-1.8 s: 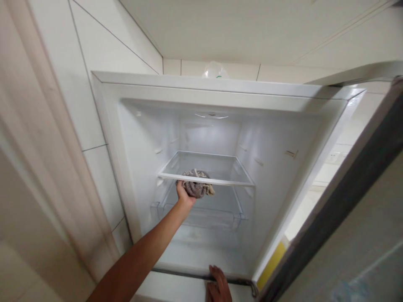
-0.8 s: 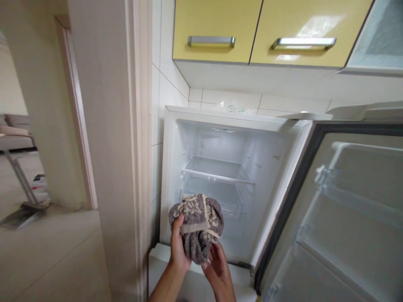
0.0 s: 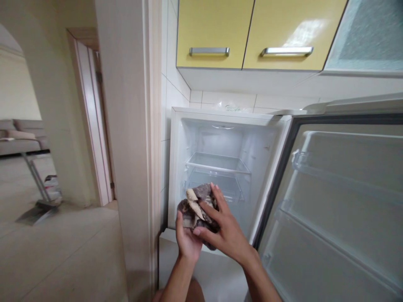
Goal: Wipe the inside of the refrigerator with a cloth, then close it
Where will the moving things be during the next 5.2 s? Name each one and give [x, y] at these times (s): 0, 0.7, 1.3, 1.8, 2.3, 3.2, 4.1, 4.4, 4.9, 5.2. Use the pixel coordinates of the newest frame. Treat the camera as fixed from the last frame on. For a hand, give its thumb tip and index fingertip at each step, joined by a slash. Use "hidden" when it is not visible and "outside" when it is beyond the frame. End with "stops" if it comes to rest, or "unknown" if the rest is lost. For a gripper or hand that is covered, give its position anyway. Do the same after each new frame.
gray and beige patterned cloth: [200, 212] [180, 219] [199, 216] [217, 209] [251, 169] [190, 138] [210, 134] [229, 137] [235, 149] [227, 150]
left hand: [182, 208]/[193, 204] [177, 216]/[172, 212] [212, 249]/[188, 220] [202, 243]/[184, 214] [167, 186]/[172, 189] [179, 165]/[175, 165] [179, 165]/[173, 169] stops
right hand: [196, 229]/[199, 201] [197, 223]/[199, 199] [203, 236]/[203, 197] [220, 203]/[223, 197] [246, 167]/[262, 163] [186, 140]/[196, 132] [207, 135]/[203, 130] [225, 138]/[224, 131] [229, 146]/[238, 142] [222, 150]/[230, 146]

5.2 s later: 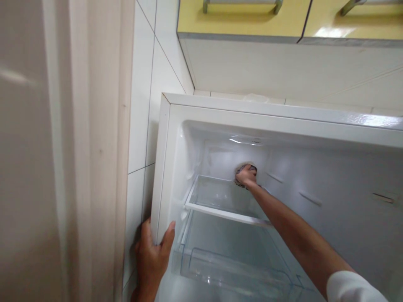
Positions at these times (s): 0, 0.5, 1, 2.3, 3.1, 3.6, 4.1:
gray and beige patterned cloth: [246, 174] [206, 174] [198, 187] [209, 177] [220, 179] [213, 172] [276, 189]
right hand: [239, 175]/[250, 167] [203, 182]/[200, 170] [201, 200]/[191, 183] [210, 170]/[206, 160] [212, 186]/[203, 179] [202, 176]/[200, 173] [247, 188]/[250, 184]

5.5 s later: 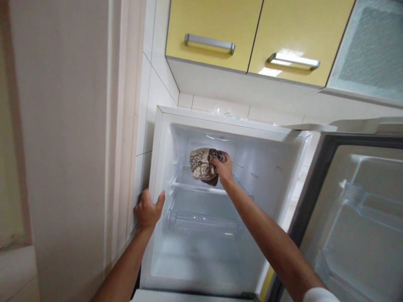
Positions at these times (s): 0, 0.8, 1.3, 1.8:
gray and beige patterned cloth: [205, 165] [241, 163] [237, 170] hidden
right hand: [210, 160]/[214, 152] [233, 160]/[232, 159] [227, 169]/[226, 169] unknown

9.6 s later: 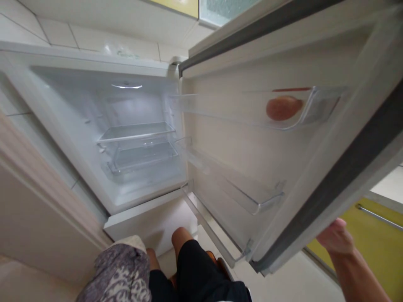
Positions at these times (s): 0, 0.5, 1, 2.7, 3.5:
gray and beige patterned cloth: [120, 274] [122, 291] [134, 296] outside [153, 226]
white upper refrigerator door: [264, 151] hidden hidden [138, 131] [127, 129]
left hand: [110, 269]/[120, 265] [118, 293]/[116, 282] outside/[128, 291] outside/[126, 297] [157, 238]/[155, 236]

